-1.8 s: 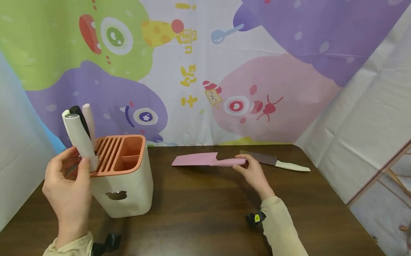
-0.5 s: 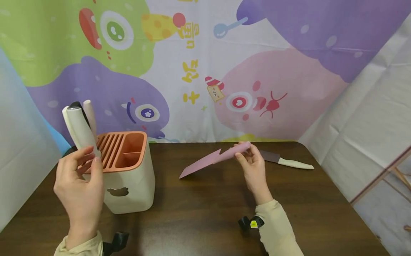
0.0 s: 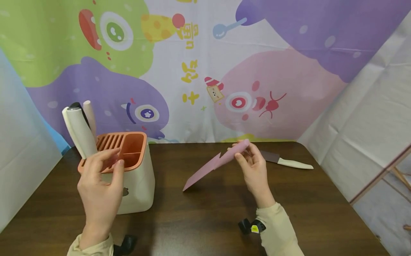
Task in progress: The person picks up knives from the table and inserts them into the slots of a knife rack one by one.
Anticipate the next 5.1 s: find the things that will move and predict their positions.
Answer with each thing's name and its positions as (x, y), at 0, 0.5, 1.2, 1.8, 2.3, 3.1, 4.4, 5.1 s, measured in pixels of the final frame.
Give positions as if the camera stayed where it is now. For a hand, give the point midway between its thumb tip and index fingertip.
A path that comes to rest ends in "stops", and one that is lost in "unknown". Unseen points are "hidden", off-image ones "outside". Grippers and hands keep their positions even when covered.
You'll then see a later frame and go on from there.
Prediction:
pink cleaver: (216, 163) (215, 166) (208, 164) (202, 169) (201, 170) (204, 169) (197, 172) (191, 171)
left hand: (122, 154) (155, 159) (190, 161) (202, 159) (203, 158) (206, 156) (195, 158) (186, 158)
right hand: (233, 146) (228, 146) (211, 142) (201, 146) (201, 148) (208, 148) (236, 157) (251, 161)

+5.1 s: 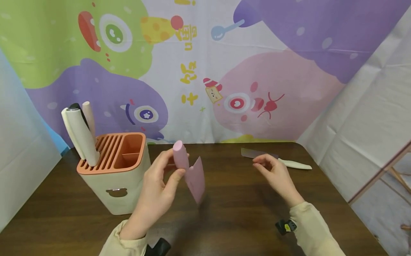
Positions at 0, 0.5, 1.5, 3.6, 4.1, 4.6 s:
pink cleaver: (189, 171) (175, 167) (133, 153) hidden hidden (64, 149)
left hand: (184, 159) (167, 155) (116, 147) unknown
right hand: (249, 161) (258, 166) (284, 159) (293, 167) (294, 170) (293, 172)

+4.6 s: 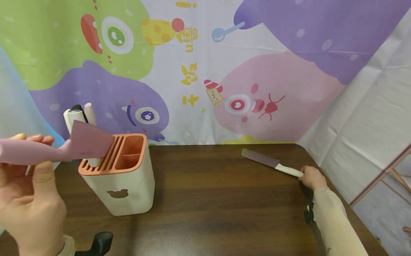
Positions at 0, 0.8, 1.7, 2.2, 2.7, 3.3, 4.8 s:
pink cleaver: (66, 149) (84, 148) (92, 147) (94, 141) (95, 141) (94, 144) (94, 147)
cream-handled knife with gray blade: (277, 166) (275, 159) (270, 151) (267, 148) (263, 145) (259, 145) (244, 163)
left hand: (46, 147) (80, 139) (96, 141) (96, 137) (96, 138) (96, 147) (160, 152)
right hand: (294, 173) (293, 163) (285, 150) (281, 142) (275, 135) (266, 128) (243, 141)

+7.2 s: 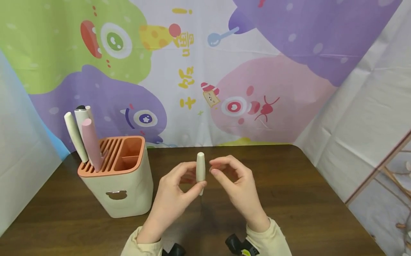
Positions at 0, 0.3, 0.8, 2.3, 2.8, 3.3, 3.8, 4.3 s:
cream-handled knife with gray blade: (201, 181) (191, 178) (164, 165) hidden hidden (99, 162) (103, 153) (112, 143)
left hand: (203, 172) (192, 168) (165, 163) unknown
right hand: (209, 165) (209, 167) (203, 165) (143, 179) stops

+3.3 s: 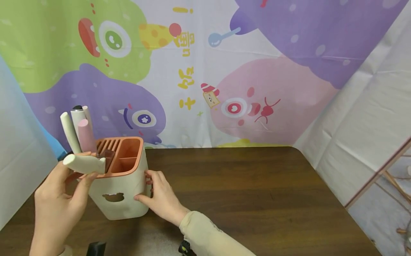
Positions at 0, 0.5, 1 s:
cream-handled knife with gray blade: (95, 164) (99, 155) (110, 145)
left hand: (97, 159) (99, 151) (107, 148)

